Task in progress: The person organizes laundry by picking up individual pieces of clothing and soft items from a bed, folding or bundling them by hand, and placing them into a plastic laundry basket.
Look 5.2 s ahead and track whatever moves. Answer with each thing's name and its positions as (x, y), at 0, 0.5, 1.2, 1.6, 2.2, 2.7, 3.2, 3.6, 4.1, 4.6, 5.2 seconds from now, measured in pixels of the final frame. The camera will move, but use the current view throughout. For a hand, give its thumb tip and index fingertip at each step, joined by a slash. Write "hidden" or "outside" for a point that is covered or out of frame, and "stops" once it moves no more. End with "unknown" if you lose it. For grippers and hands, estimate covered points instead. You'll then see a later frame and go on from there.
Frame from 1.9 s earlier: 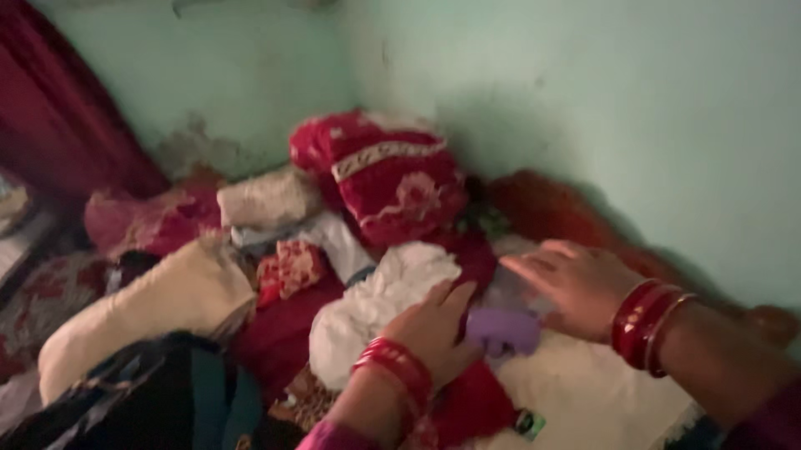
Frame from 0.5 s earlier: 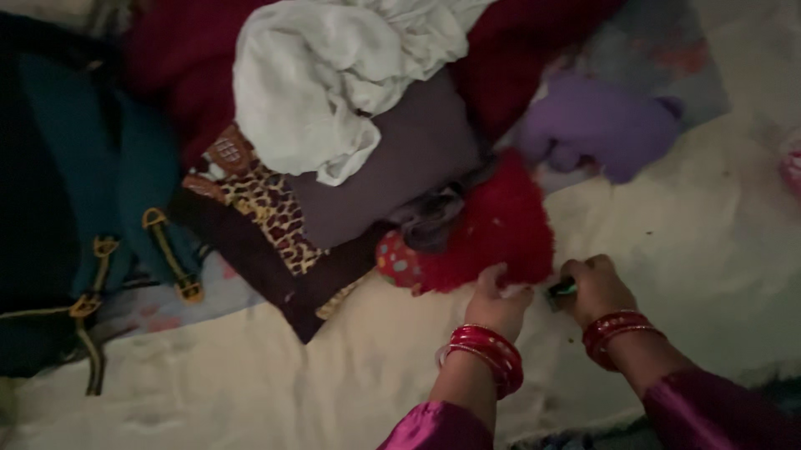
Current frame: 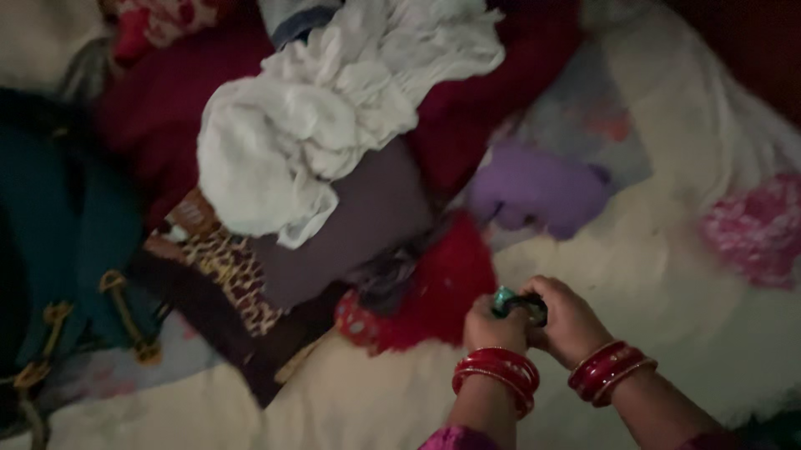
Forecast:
purple plush toy: (538, 189) (534, 217) (541, 231) (488, 232) (430, 259) (438, 253) (420, 172) hidden hidden hidden hidden
red furry plush toy: (432, 290) (432, 290) (432, 290) (432, 290) (432, 290) (552, 185) hidden hidden hidden hidden hidden
small black and green item: (519, 305) (527, 277) (541, 280) (502, 284) (453, 298) (458, 291) (439, 236) hidden hidden hidden hidden
pink floral cloth: (756, 229) (756, 229) (731, 205) (687, 136) (563, 242) (573, 258) hidden hidden hidden hidden hidden
left hand: (520, 310)/(507, 302) (538, 270)/(527, 267) (551, 276)/(539, 266) (508, 276)/(498, 265) (451, 301)/(443, 285) (457, 292)/(447, 282) (447, 238)/(428, 220) unknown
right hand: (513, 333)/(525, 304) (568, 227)/(562, 247) (614, 263)/(614, 254) (562, 252)/(567, 245) (514, 231)/(525, 214) (512, 235)/(542, 218) (513, 93)/(539, 61) unknown

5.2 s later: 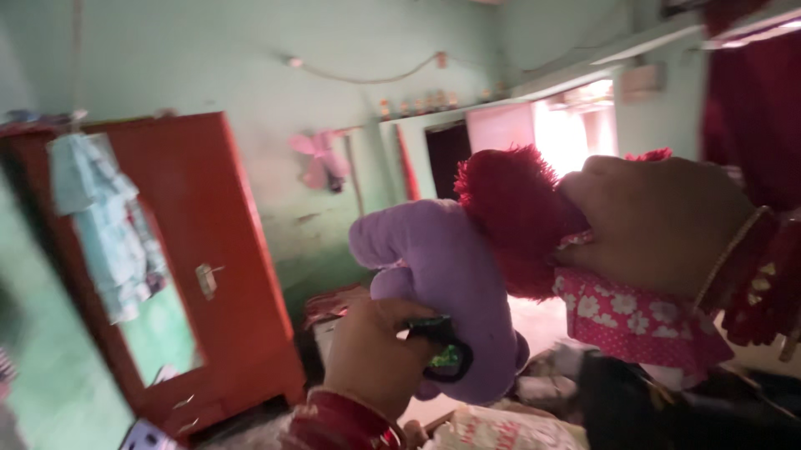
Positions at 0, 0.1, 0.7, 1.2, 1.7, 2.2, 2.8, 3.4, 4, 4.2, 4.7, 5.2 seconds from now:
purple plush toy: (444, 285) (430, 269) (305, 167) (279, 157) (291, 156) (305, 167) (329, 170) (351, 178) (370, 184) (375, 187) (384, 192) (383, 217)
red furry plush toy: (519, 215) (506, 206) (393, 145) (357, 141) (347, 149) (347, 161) (362, 163) (375, 173) (387, 179) (392, 182) (402, 189) (398, 211)
small black and green item: (438, 350) (422, 327) (291, 197) (265, 180) (283, 174) (299, 180) (323, 180) (347, 186) (367, 190) (373, 192) (381, 197) (380, 218)
pink floral cloth: (632, 325) (606, 302) (414, 180) (362, 169) (352, 168) (345, 177) (360, 178) (375, 183) (387, 188) (393, 191) (402, 197) (399, 214)
left hand: (439, 341)/(441, 319) (424, 321)/(427, 306) (281, 193)/(296, 184) (256, 176)/(269, 167) (278, 171)/(285, 164) (299, 177)/(302, 175) (322, 179)/(324, 175) (346, 185)/(348, 182) (366, 190)/(367, 186) (372, 192)/(374, 189) (379, 196)/(382, 193) (378, 218)/(380, 215)
right hand: (561, 256)/(587, 214) (541, 243)/(565, 205) (384, 149)/(388, 118) (343, 146)/(348, 122) (338, 151)/(341, 133) (334, 163)/(337, 152) (351, 166)/(354, 156) (368, 174)/(369, 166) (381, 180)/(383, 174) (387, 183)/(388, 177) (397, 189)/(399, 184) (395, 208)/(395, 204)

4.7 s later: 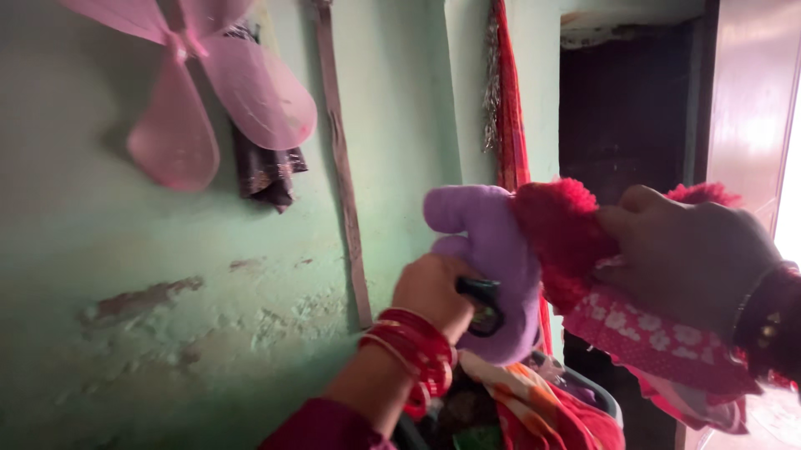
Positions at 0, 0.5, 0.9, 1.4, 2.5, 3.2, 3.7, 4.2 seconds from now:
purple plush toy: (491, 260) (439, 318) (433, 375) (457, 405) (434, 381) stops
red furry plush toy: (566, 238) (488, 291) (480, 323) (509, 372) (492, 378) (496, 383) (523, 366) (538, 366)
small black and green item: (481, 306) (427, 335) (410, 370) hidden hidden hidden hidden hidden
pink floral cloth: (653, 350) (530, 349) (509, 368) (533, 427) (523, 448) outside (549, 439) (579, 439)
left hand: (467, 301)/(482, 278) (420, 332)/(429, 318) (404, 364)/(423, 365) (429, 380)/(429, 389) (445, 414)/(444, 421) (461, 420)/(449, 410) (520, 383)/(509, 383) (520, 363)/(472, 348)
right hand: (606, 272)/(611, 230) (504, 307)/(503, 283) (494, 339)/(485, 311) (520, 408)/(516, 378) (499, 425)/(486, 377) (511, 431)/(502, 389) (546, 398)/(542, 376) (585, 404)/(597, 376)

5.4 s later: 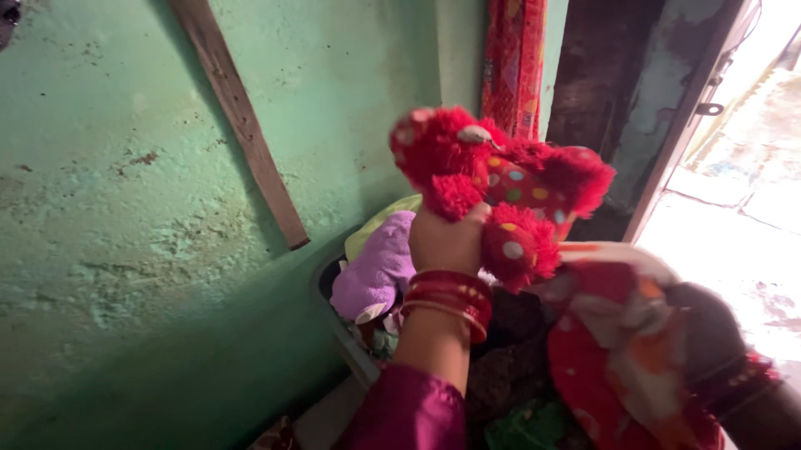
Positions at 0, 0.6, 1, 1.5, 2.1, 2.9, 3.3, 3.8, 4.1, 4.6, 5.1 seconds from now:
red furry plush toy: (501, 188) (492, 251) (485, 252) (461, 255) (478, 266) stops
red blanket with cream and orange print: (619, 344) (606, 338) (599, 319) (589, 297) (541, 331) (522, 334) (493, 337) (477, 335) (512, 328) (675, 308) (761, 317)
left hand: (484, 207)/(461, 184) (494, 257)/(502, 252) (468, 273)/(474, 266) (526, 297)/(530, 268) (503, 293)/(496, 243) (447, 270)/(431, 246) (429, 287)/(401, 250) (445, 276)/(431, 261) (496, 267)/(498, 234) (590, 211)/(553, 171) (439, 151)/(421, 140)
right hand: (564, 294)/(556, 277) (600, 285)/(585, 272) (634, 292)/(605, 270) (564, 248)/(557, 227) (524, 351)/(499, 306) (504, 361)/(512, 304) (486, 361)/(494, 276) (486, 344)/(490, 279) (517, 274)/(504, 229) (600, 185)/(600, 191) (637, 172)/(607, 175)

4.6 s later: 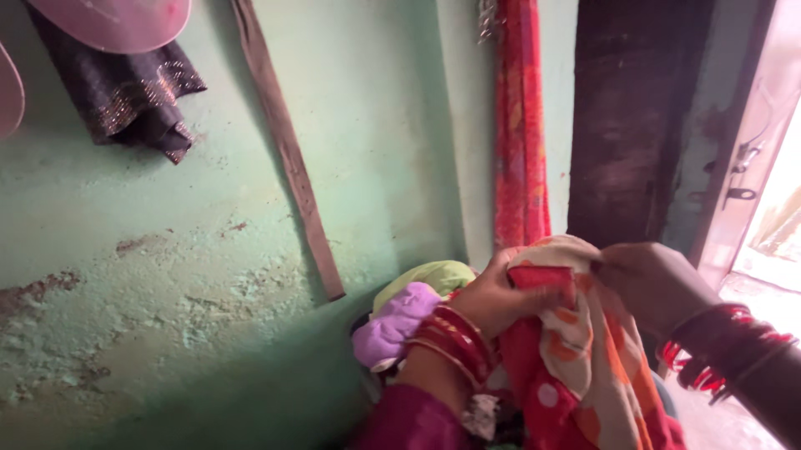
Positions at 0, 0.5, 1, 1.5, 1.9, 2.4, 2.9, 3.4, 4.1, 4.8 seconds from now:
red blanket with cream and orange print: (582, 350) (596, 347) (610, 362) (578, 371) (595, 348) (586, 363) (533, 377) (535, 384) (543, 374) (579, 414)
left hand: (562, 288)/(546, 257) (461, 241)/(450, 233) (562, 213)/(556, 209) (499, 223)/(484, 230) (503, 223)/(481, 245) (500, 204)/(476, 229) (443, 325)/(417, 314) (334, 261)/(321, 274) (399, 243)/(376, 190) (522, 306)/(491, 248)
right hand: (594, 267)/(598, 271) (619, 259)/(601, 260) (540, 222)/(518, 185) (515, 211)/(489, 206) (530, 195)/(511, 201) (525, 135)/(516, 140) (562, 180)/(531, 175) (556, 205)/(541, 168) (528, 198)/(495, 138) (583, 307)/(539, 218)

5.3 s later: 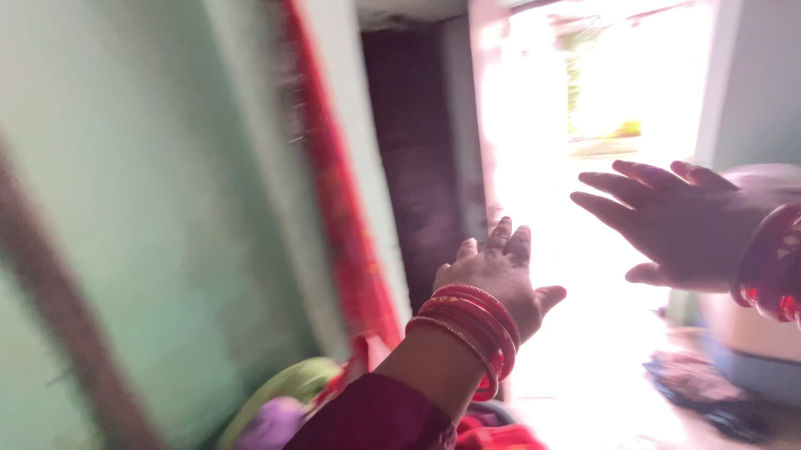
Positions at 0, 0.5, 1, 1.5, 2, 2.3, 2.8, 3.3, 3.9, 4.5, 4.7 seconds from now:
left hand: (556, 289)/(519, 226) outside unknown
right hand: (630, 276)/(583, 189) outside unknown

